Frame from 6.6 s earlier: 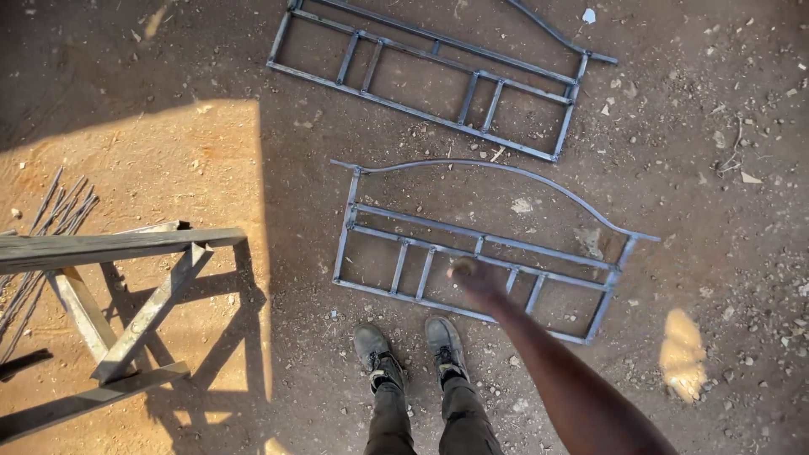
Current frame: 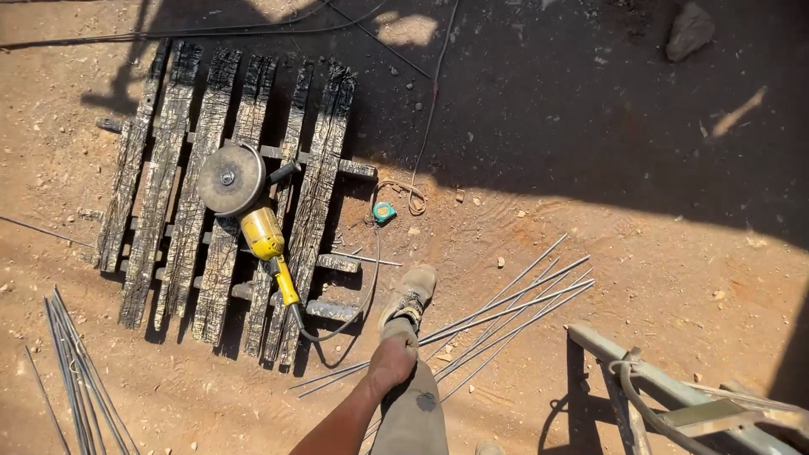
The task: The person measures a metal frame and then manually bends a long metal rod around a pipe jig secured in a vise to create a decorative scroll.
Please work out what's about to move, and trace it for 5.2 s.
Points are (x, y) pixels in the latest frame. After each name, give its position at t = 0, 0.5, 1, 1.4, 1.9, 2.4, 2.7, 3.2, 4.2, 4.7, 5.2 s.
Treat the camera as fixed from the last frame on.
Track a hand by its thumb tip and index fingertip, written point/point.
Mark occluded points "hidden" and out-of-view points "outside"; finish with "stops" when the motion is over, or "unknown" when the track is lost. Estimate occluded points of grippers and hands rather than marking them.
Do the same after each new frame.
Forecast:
teal and orange tape measure: (383, 212) (383, 212) (390, 205) (422, 272) (454, 327) (498, 400) outside hidden hidden hidden hidden
long thin metal rod: hidden hidden hidden hidden (515, 291) (517, 295) (517, 322) (448, 300) stops
left hand: (405, 351)/(415, 353) (378, 226)/(383, 226) (382, 211)/(385, 198) (424, 267)/(423, 266) (419, 341)/(427, 337) (426, 349)/(434, 349) (438, 381)/(440, 371) outside outside outside outside

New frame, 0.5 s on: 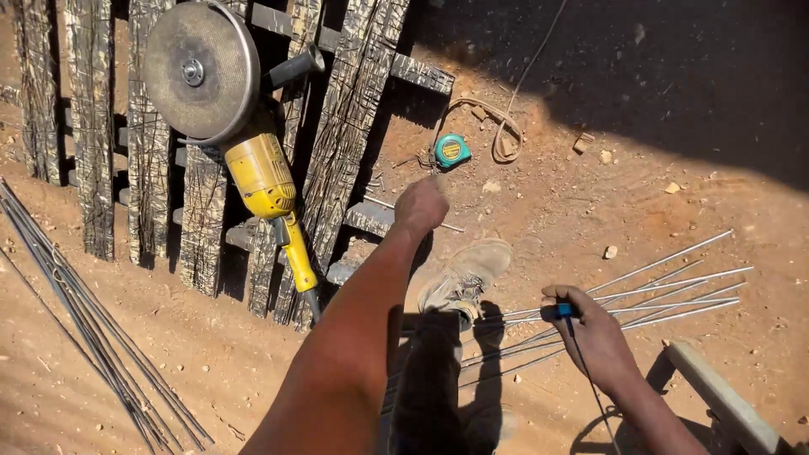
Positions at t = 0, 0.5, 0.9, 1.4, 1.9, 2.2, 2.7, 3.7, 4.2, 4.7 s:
teal and orange tape measure: (451, 150) (449, 151) (486, 269) (526, 369) outside outside hidden hidden hidden hidden
long thin metal rod: hidden hidden hidden (613, 310) (628, 336) (643, 420) (493, 257) stops
left hand: (432, 203)/(438, 198) (435, 159)/(443, 136) (494, 275)/(491, 267) (467, 365)/(476, 350) (481, 394)/(488, 385) outside/(502, 449) outside outside outside outside
right hand: (546, 304)/(545, 295) (452, 155)/(461, 147) (490, 251)/(484, 255) (476, 450)/outside outside outside outside outside unknown

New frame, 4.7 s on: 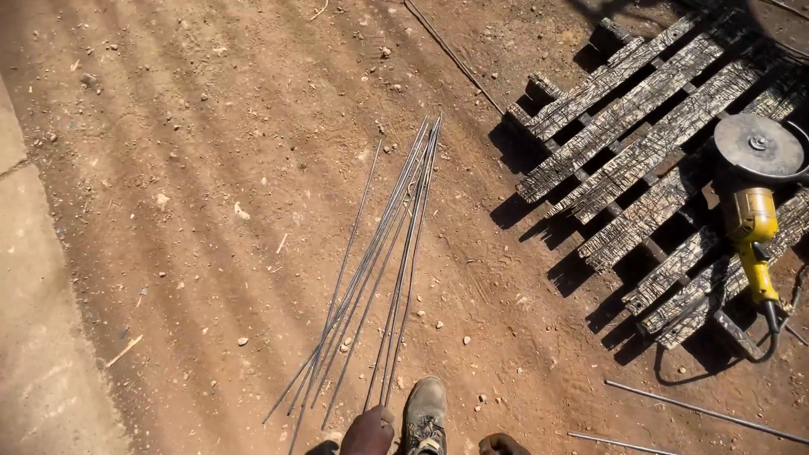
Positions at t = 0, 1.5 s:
left hand: (388, 427)/(393, 426) (368, 313)/(352, 304)
right hand: (464, 436)/(461, 439) (438, 369)/(441, 375)

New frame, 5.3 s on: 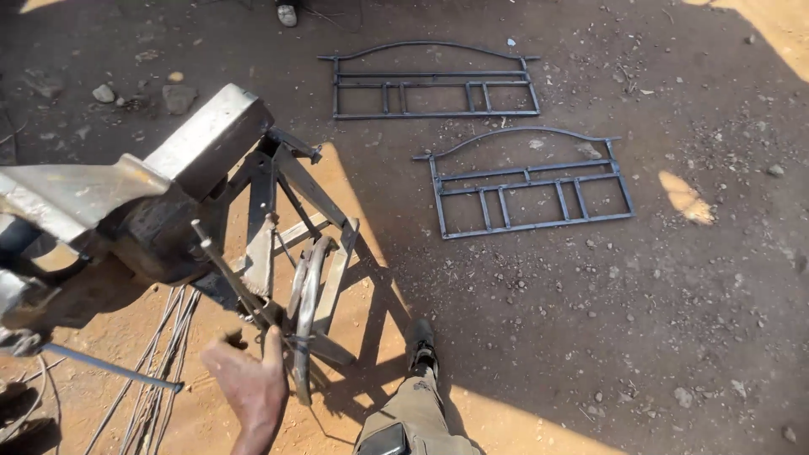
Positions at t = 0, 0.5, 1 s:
teal and orange tape measure: hidden (525, 257) (534, 170)
left hand: (280, 332)/(245, 336) (517, 194)/(515, 204) (512, 173)/(505, 166)

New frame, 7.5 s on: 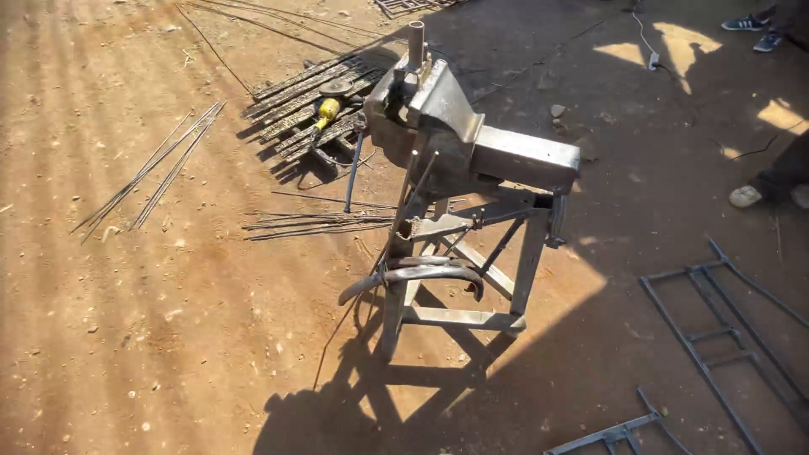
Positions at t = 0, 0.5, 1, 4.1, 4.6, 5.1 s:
long thin metal rod: hidden hidden hidden (339, 54) (308, 67) (292, 59)

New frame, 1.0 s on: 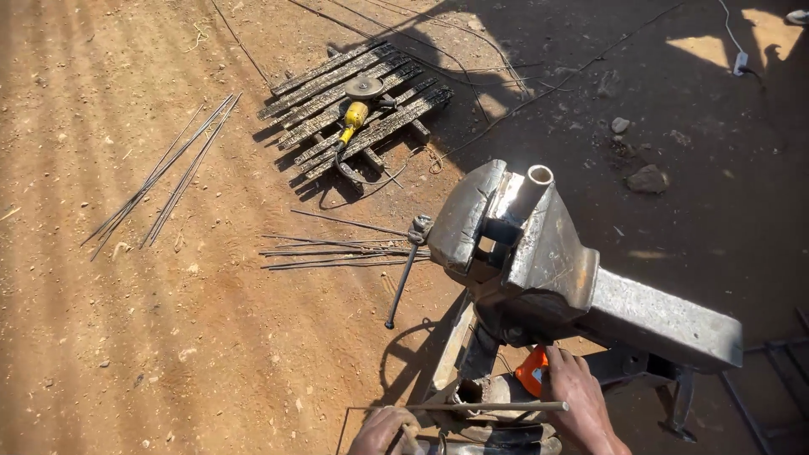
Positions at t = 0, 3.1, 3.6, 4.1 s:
long thin metal rod: hidden (415, 163) (369, 174) (348, 161)
right hand: (553, 380)/(542, 352) (511, 204)/(531, 210) (516, 196)/(535, 202) (507, 190)/(528, 196)

